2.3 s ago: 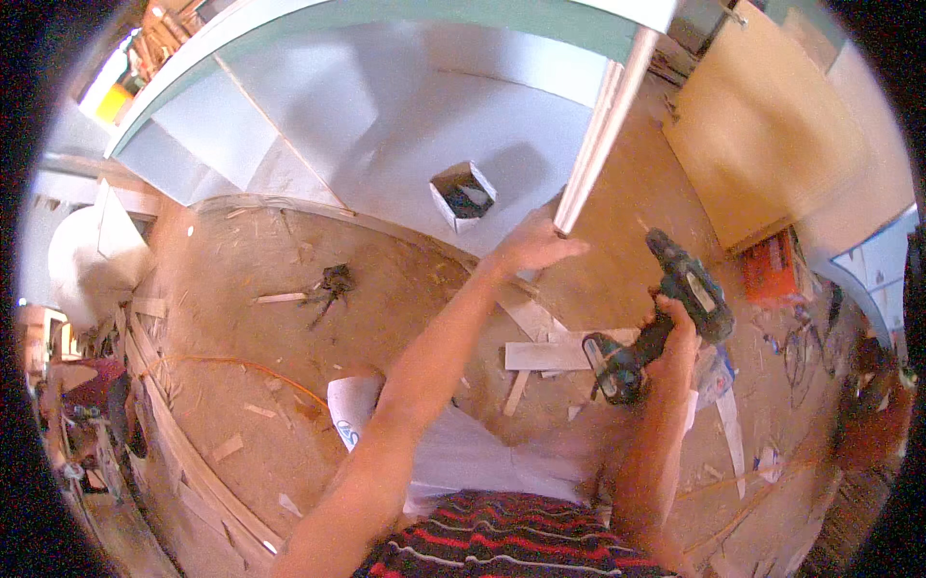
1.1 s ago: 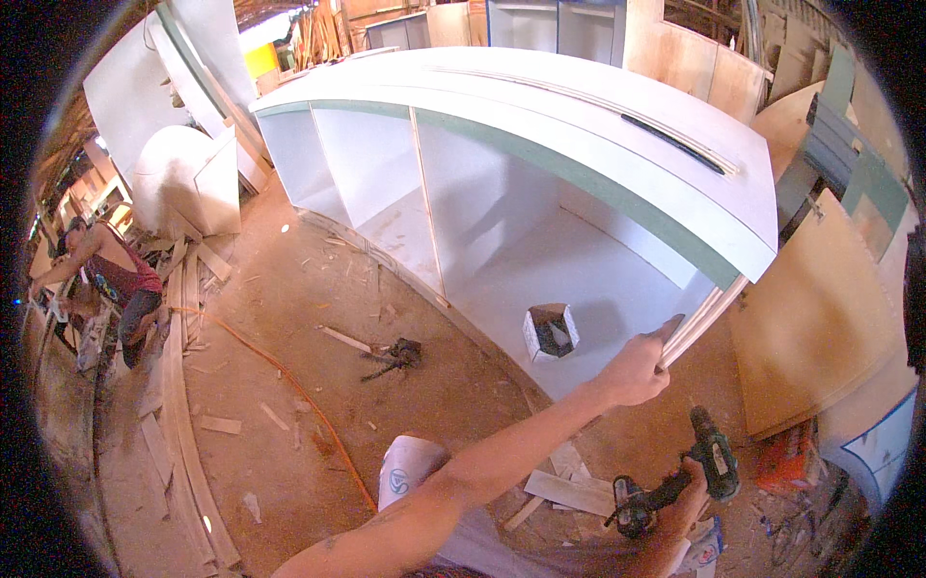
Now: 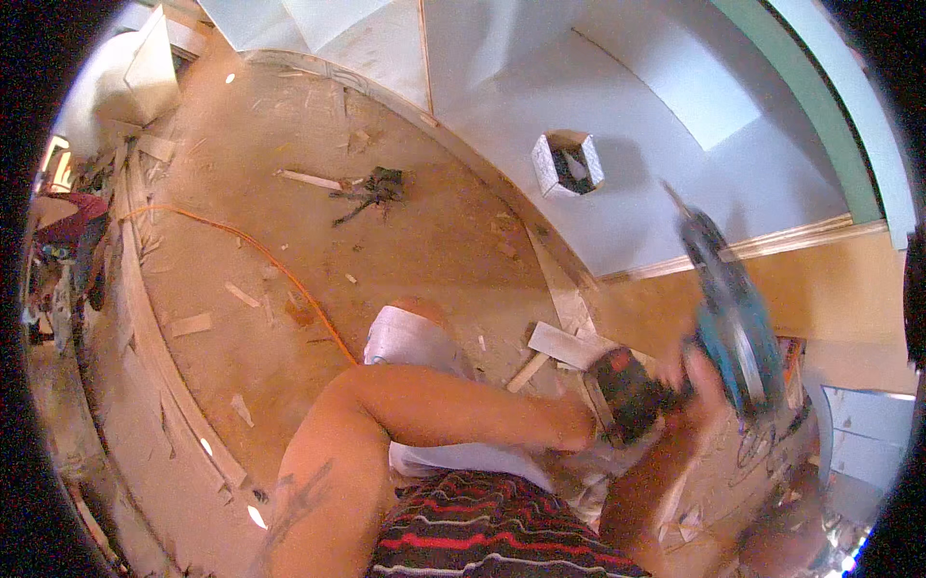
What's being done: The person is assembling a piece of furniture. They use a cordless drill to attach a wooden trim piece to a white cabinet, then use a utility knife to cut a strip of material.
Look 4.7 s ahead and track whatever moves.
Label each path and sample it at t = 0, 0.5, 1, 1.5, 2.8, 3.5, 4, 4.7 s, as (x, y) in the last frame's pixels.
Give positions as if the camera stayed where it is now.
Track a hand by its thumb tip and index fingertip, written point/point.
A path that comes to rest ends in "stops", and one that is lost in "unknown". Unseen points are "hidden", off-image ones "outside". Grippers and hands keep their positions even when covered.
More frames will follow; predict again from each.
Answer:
teal and black cordless drill: (719, 335) (624, 164) (578, 156) (568, 149) (567, 164) stops
black pen: hidden hidden hidden hidden (774, 116) (776, 104) hidden outside
left hand: (578, 440)/(579, 430) (599, 427)/(603, 416) (607, 402)/(612, 391) (588, 408)/(594, 398) (246, 506)/(256, 503) (153, 433)/(167, 420) (99, 396)/(117, 400) (133, 330)/(152, 335)
right hand: (695, 344)/(696, 324) (604, 152)/(624, 146) (577, 159)/(595, 119) (571, 154)/(596, 121) (836, 171)/(841, 151) (821, 113)/(821, 103) unknown

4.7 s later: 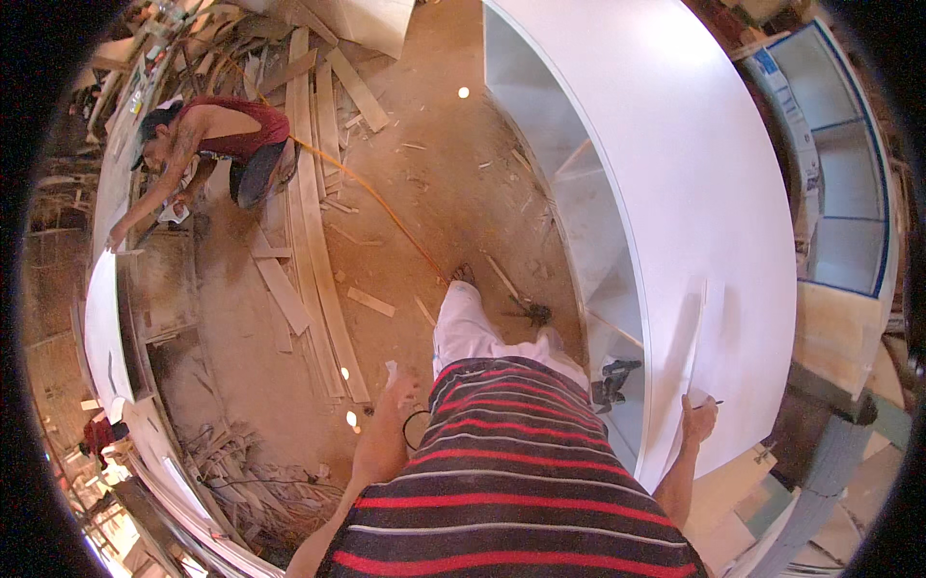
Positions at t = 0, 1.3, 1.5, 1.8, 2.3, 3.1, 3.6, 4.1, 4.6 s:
black pen: (706, 405) hidden hidden (492, 124) hidden hidden (456, 91) (453, 193) (493, 220)
white laminated plywood strip: (697, 361) (528, 152) (506, 146) (488, 125) (396, 120) (386, 155) (424, 86) (455, 61) (489, 139)
left hand: (418, 376)/(422, 375) (333, 146)/(338, 147) (323, 79)/(327, 83) (323, 81)/(324, 86) (367, 41)/(367, 59) (394, 63)/(394, 71) (425, 27)/(438, 44) (453, 46)/(468, 56) (517, 98)/(516, 122)
right hand: (684, 397)/(710, 396) (514, 141)/(533, 163) (492, 131)/(511, 155) (470, 111)/(494, 130) (389, 97)/(420, 101) (388, 123)/(415, 132) (416, 91)/(451, 88) (451, 191)/(467, 193) (493, 206)/(504, 217)

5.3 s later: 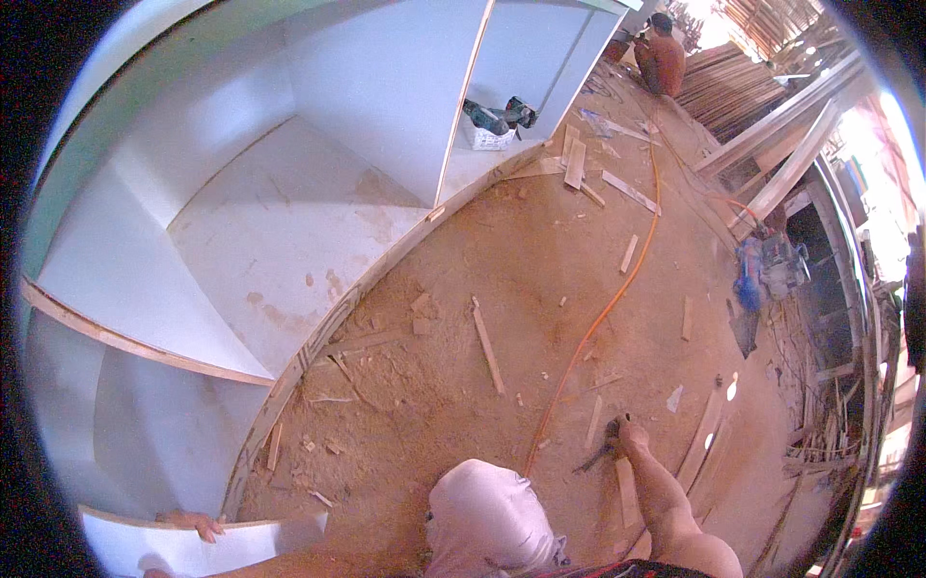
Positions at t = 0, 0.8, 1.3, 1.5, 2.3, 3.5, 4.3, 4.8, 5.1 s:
black pen: (628, 420) (489, 472) (295, 497) (259, 539) outside (153, 508) (137, 525) (136, 536) (136, 542)
white laminated plywood strip: (203, 546) outside outside hidden hidden (142, 519) (124, 541) (127, 555) (129, 564)
right hand: (609, 437)/(619, 423) (480, 362)/(471, 336) (306, 516)/(278, 483) (274, 560)/(240, 528) outside (178, 546)/(146, 500) (153, 555)/(126, 520) (132, 531)/(113, 513) unknown

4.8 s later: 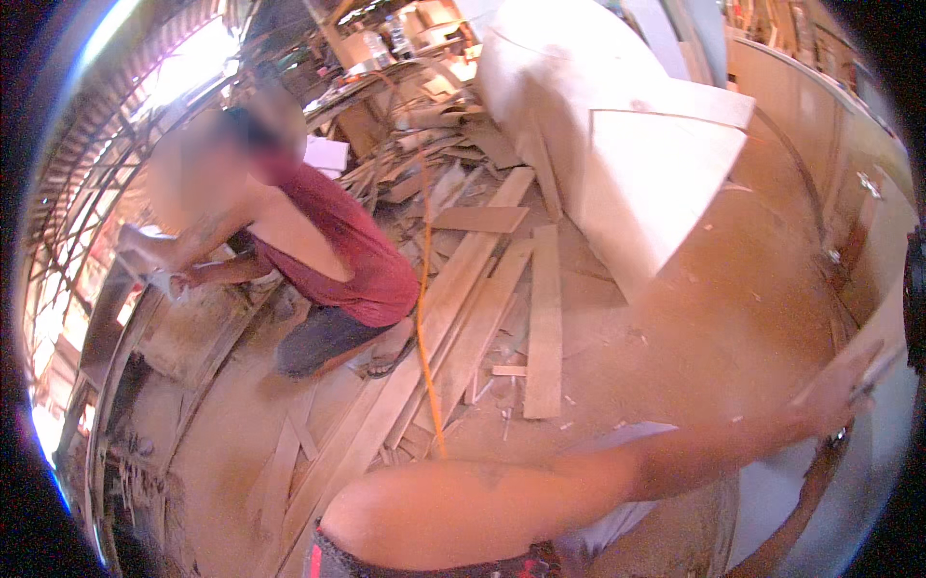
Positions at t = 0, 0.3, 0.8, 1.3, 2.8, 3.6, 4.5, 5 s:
black pen: (825, 429) (826, 422) (827, 408) (829, 411) (757, 444) (761, 449) (890, 404) hidden
white laminated plywood strip: (836, 391) (835, 387) (833, 379) (838, 377) (820, 354) (825, 339) (868, 365) (868, 367)
left hand: (870, 380)/(878, 335) (862, 350)/(865, 312) (848, 380)/(858, 327) (862, 388)/(870, 352) (857, 381)/(868, 353) (856, 375)/(864, 364) (858, 388)/(877, 337) (851, 392)/(874, 341)
right hand: (829, 426)/(847, 410) (823, 408)/(847, 379) (809, 406)/(834, 384) (811, 410)/(843, 389) (744, 447)/(765, 438) (746, 449)/(765, 446) unknown

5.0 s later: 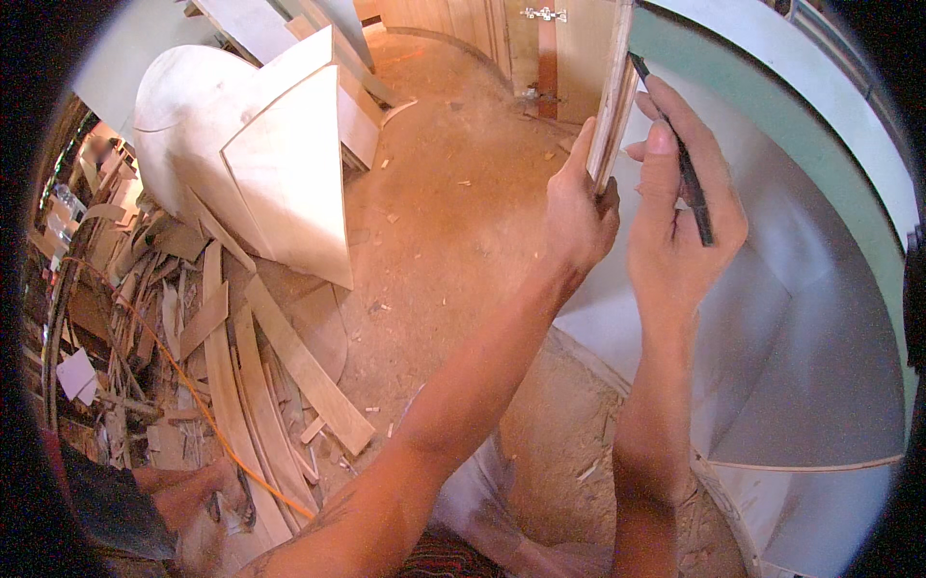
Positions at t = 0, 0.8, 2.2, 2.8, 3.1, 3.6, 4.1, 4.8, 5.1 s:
black pen: (676, 149) (548, 143) (691, 148) (671, 149) (767, 249) (587, 131) (603, 143) (738, 278) (703, 381)
white laminated plywood strip: (608, 152) (547, 230) (611, 142) (600, 150) (606, 156) (533, 188) (579, 229) (707, 337) (654, 357)
left hand: (606, 187)/(596, 125) (594, 188)/(595, 143) (601, 183)/(585, 119) (594, 185)/(581, 120) (600, 205)/(598, 162) (537, 158)/(533, 156) (568, 178)/(567, 165) (555, 110)/(536, 88) (512, 140)/(497, 131)
right hand: (663, 131)/(659, 92) (555, 151)/(572, 146) (692, 130)/(684, 109) (660, 119)/(654, 99) (744, 203)/(739, 177) (523, 162)/(580, 120) (566, 162)/(619, 131) (691, 309)/(716, 273) (657, 436)/(693, 380)

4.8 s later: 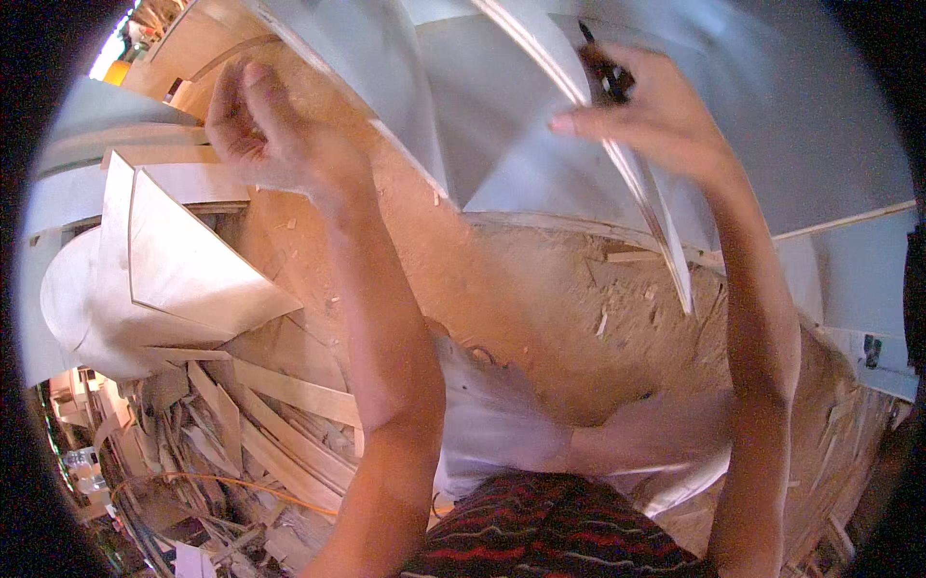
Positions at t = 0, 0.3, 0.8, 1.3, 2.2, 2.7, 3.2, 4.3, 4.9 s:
black pen: (600, 61) (644, 190) (790, 538) hidden hidden hidden hidden hidden hidden
white laminated plywood strip: (608, 144) (571, 196) outside hidden hidden hidden hidden hidden hidden
left hand: (257, 71)/(238, 67) (258, 123)/(250, 124) outside/(334, 531) unknown
right hand: (560, 127)/(574, 72) (626, 277)/(632, 194) unknown

